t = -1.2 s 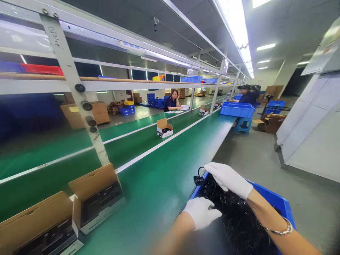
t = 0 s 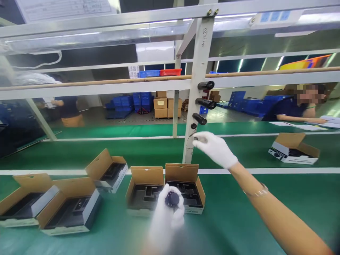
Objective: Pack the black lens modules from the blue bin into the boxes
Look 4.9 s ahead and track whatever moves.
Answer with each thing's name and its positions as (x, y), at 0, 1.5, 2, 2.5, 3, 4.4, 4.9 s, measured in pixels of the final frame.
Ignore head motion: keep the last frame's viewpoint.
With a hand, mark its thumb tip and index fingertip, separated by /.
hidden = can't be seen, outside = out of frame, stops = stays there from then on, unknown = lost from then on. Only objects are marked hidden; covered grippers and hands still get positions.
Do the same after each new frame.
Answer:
black lens module with cable: (172, 200) (189, 175) (204, 190) (203, 193) (207, 195) hidden hidden
open cardboard box with black tray: (184, 188) (184, 188) (203, 192) (205, 192) (212, 195) hidden (294, 157)
left hand: (170, 186)/(178, 197) (168, 240)/outside unknown
right hand: (195, 144)/(194, 138) (191, 181)/(189, 173) (217, 192)/(210, 189) (213, 198)/(207, 191) (219, 193)/(208, 181) unknown

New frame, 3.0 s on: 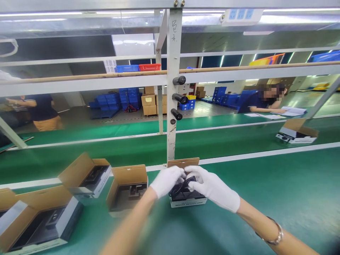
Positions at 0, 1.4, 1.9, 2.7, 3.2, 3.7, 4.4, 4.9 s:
black lens module with cable: hidden hidden hidden hidden hidden outside (160, 218) (156, 205)
open cardboard box with black tray: (187, 186) hidden (246, 146) stops
open cardboard box with black tray: (128, 190) (128, 190) (128, 190) (177, 191) (186, 186) stops
open cardboard box with black tray: (87, 176) (87, 176) (87, 172) (130, 192) (148, 192) stops
small round black cap: (173, 122) (173, 122) (173, 122) (173, 122) (173, 122) (173, 122) (173, 122) (176, 152)
left hand: (180, 173)/(184, 181) (140, 203)/(139, 189) (103, 170)/(98, 167) (134, 209)/(134, 215) unknown

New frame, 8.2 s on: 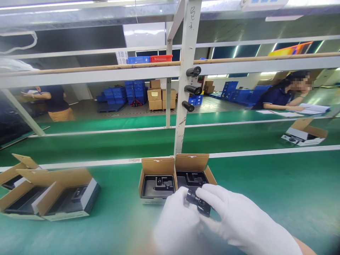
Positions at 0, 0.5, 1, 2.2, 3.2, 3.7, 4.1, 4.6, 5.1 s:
black lens module with cable: (199, 202) (203, 203) (204, 205) (219, 215) (218, 215) (204, 170) (195, 176) (200, 166) (199, 181)
left hand: (201, 201)/(198, 205) (198, 204)/(201, 209) (191, 194)/(195, 205) (208, 207)/(206, 207) (196, 197)/(207, 211) unknown
right hand: (201, 211)/(195, 196) (211, 209)/(201, 198) (215, 215)/(200, 200) (228, 226)/(210, 204) (220, 220)/(214, 202) (208, 173)/(205, 169) (205, 175)/(203, 175) (200, 165)/(198, 164) (207, 188)/(208, 185)

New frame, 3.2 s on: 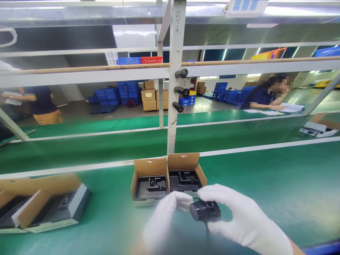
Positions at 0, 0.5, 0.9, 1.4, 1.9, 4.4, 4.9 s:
black lens module with cable: (205, 211) (194, 168) (187, 175) (190, 165) (191, 180) hidden hidden
right hand: (207, 216)/(201, 199) (199, 171)/(195, 168) (196, 173)/(194, 174) (190, 164)/(188, 164) (198, 186)/(200, 183) outside outside

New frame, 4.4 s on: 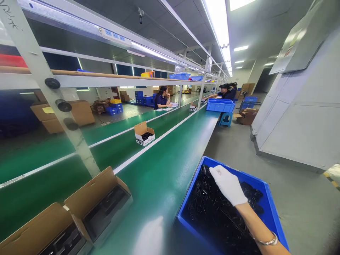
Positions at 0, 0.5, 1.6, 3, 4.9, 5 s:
black lens module with cable: hidden (223, 182) (176, 156) (69, 234) (108, 195) (109, 192)
open cardboard box with black tray: (102, 203) (102, 203) (102, 203) (102, 203) (107, 197) (109, 195)
right hand: (211, 169)/(213, 177) (223, 169)/(224, 180) (183, 158)/(182, 164) (72, 248)/(76, 233) (118, 185)/(114, 186) (118, 185)/(114, 185)

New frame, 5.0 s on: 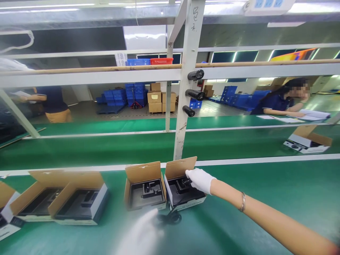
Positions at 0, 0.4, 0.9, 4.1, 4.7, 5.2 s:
black lens module with cable: (185, 182) (181, 189) (191, 189) hidden hidden hidden
black lens module with cable: hidden hidden hidden hidden outside (188, 217)
open cardboard box with black tray: (184, 184) (183, 186) (266, 148) stops
right hand: (195, 183)/(190, 180) (194, 184)/(191, 183) (191, 191)/(187, 186) outside outside (199, 167)/(202, 172)

